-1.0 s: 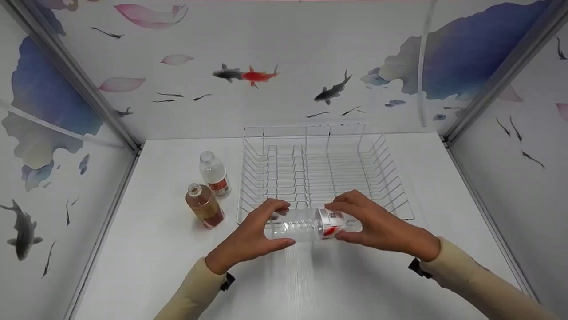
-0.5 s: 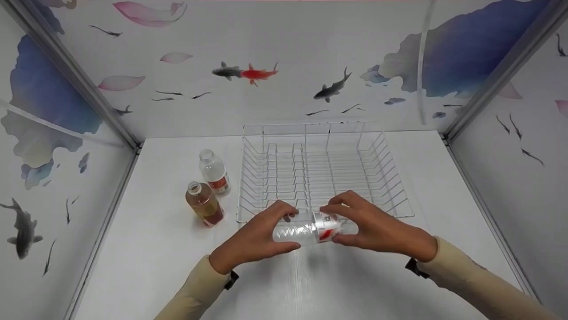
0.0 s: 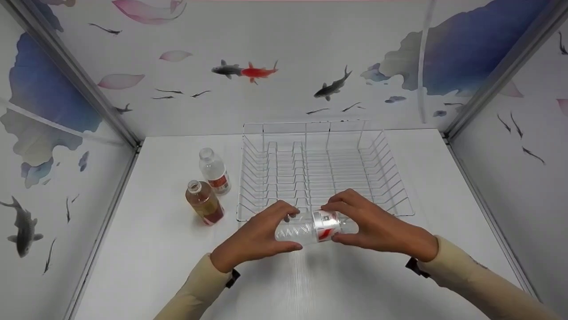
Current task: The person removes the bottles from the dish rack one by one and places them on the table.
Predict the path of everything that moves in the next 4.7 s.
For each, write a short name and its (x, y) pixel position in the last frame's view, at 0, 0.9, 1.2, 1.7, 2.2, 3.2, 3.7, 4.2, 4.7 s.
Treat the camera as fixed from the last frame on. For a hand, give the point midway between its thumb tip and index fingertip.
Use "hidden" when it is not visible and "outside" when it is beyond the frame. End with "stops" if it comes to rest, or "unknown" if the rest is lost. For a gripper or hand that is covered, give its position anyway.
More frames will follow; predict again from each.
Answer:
clear plastic bottle with red and white label: (311, 227) (303, 222) (296, 221) (283, 223) (274, 223) (272, 232) (281, 233) (289, 231) (295, 231)
left hand: (305, 231) (293, 229) (287, 230) (279, 231) (276, 234) (275, 241) (284, 241) (292, 239) (298, 238)
right hand: (330, 226) (343, 195) (354, 184) (358, 186) (359, 185) (364, 181) stops

